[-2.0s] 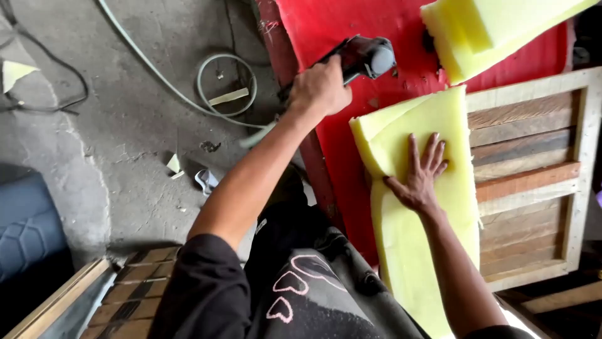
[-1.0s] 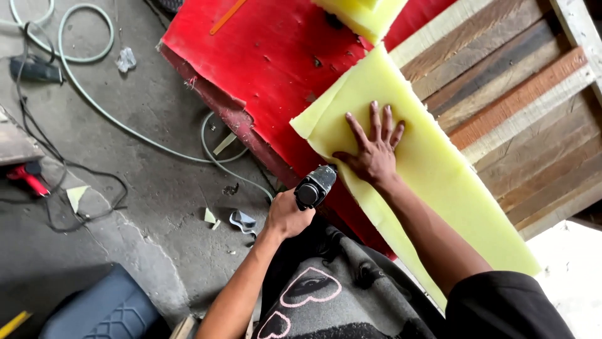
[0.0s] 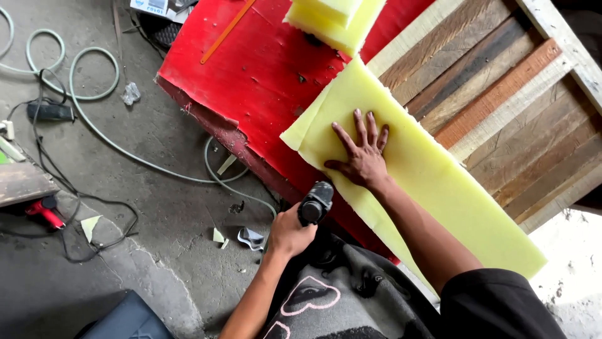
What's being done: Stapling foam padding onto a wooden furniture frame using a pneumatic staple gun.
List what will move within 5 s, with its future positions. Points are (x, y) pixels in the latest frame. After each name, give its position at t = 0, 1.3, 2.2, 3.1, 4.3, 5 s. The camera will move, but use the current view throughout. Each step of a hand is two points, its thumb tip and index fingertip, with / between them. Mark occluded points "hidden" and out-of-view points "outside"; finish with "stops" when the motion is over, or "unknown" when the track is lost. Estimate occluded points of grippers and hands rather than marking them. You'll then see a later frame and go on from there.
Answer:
black pneumatic staple gun: (314, 204) (364, 144) (364, 144) (364, 144) (364, 144) (357, 120)
wide yellow foam sheet: (406, 181) (417, 202) (418, 196) (396, 180) (414, 190) (408, 185)
left hand: (306, 222)/(311, 211) (379, 212)/(361, 202) (451, 279)/(431, 273) (446, 278)/(427, 270) (452, 278)/(429, 273) (366, 153)/(355, 128)
right hand: (325, 167)/(334, 124) (423, 242)/(434, 207) (421, 238)/(421, 214) (511, 222)/(513, 232) (416, 254)/(417, 229) (412, 249)/(415, 233)

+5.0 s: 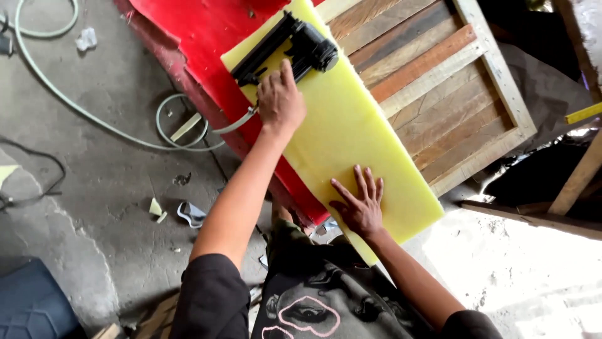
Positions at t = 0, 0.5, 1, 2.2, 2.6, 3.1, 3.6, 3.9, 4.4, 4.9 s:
black pneumatic staple gun: (287, 52) (285, 113) (321, 247) (326, 247) (332, 244) (296, 254) (300, 207) (317, 187) (398, 200) (438, 203)
wide yellow foam sheet: (334, 137) (335, 131) (329, 140) (321, 136) (322, 138) (329, 135) (334, 136) (328, 132) (355, 143) (381, 155)
left hand: (294, 90)/(284, 60) (277, 146)/(263, 106) (310, 266)/(313, 244) (312, 264)/(318, 246) (319, 265)/(320, 247) (292, 273)/(291, 270) (291, 228)/(285, 228) (309, 210)/(299, 210) (391, 221)/(383, 217) (429, 219)/(428, 227)
right hand: (332, 203)/(334, 181) (332, 200)/(334, 180) (330, 202)/(333, 183) (328, 205)/(329, 186) (327, 205)/(329, 185) (322, 222)/(329, 180) (348, 190)/(356, 172) (403, 201)/(424, 196) (405, 210)/(408, 209) (398, 211)/(403, 209)

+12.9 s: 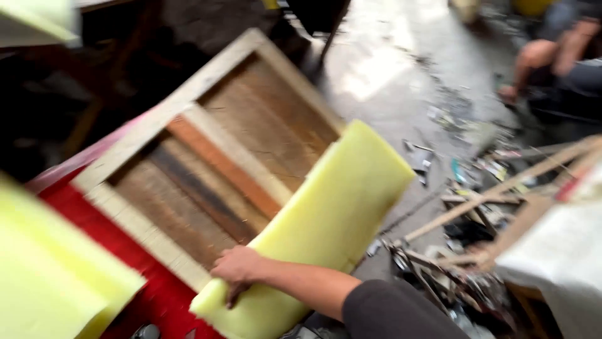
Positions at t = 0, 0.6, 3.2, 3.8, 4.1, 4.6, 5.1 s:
black pneumatic staple gun: hidden outside (183, 306) (241, 285) (269, 231) (269, 226) (267, 224)
wide yellow foam sheet: (310, 231) (306, 229) (291, 231) (303, 231) stops
right hand: (224, 315)/(216, 284) (209, 319)/(201, 292) (293, 223)/(282, 190) (292, 216)/(272, 198) (293, 212)/(278, 204) (292, 214)/(281, 196) (293, 215)/(280, 196)

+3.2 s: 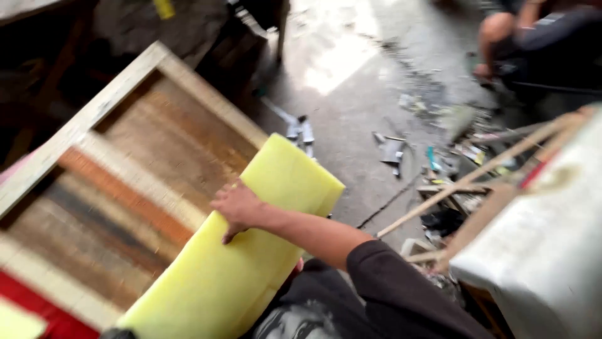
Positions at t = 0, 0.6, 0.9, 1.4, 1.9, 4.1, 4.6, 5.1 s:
black pneumatic staple gun: (118, 334) (135, 317) (162, 250) (163, 240) (168, 241) hidden hidden hidden
wide yellow foam sheet: (235, 250) (249, 248) (248, 248) (246, 249) (248, 251) (235, 250) stops
left hand: (164, 321)/(149, 310) (170, 318)/(166, 331) (188, 274)/(184, 277) (188, 264)/(190, 265) (196, 261)/(198, 264) unknown
right hand: (224, 245)/(217, 209) (225, 237)/(204, 219) (226, 233)/(210, 225) (227, 234)/(213, 216) (229, 235)/(213, 216) (326, 271)/(338, 256) (298, 279)/(310, 259) (277, 286)/(281, 257)

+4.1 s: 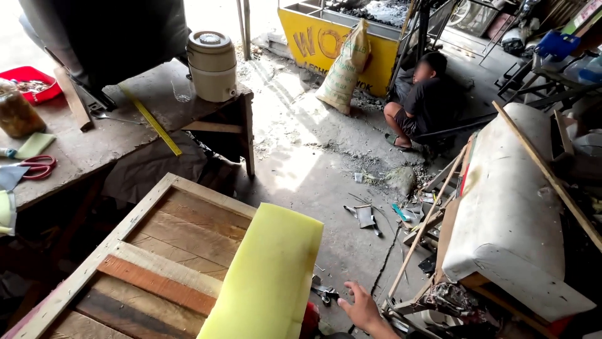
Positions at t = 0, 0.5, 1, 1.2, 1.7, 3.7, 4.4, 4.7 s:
narrow yellow foam strip: hidden hidden hidden (117, 306) (148, 284) (148, 286) (162, 279) (161, 279)
right hand: (339, 299)/(344, 285) (316, 306)/(321, 290) (297, 291)/(293, 272) (311, 263)/(311, 242) (241, 210)/(247, 198) (221, 298)/(217, 288) (220, 304)/(197, 269) (221, 307)/(193, 283)

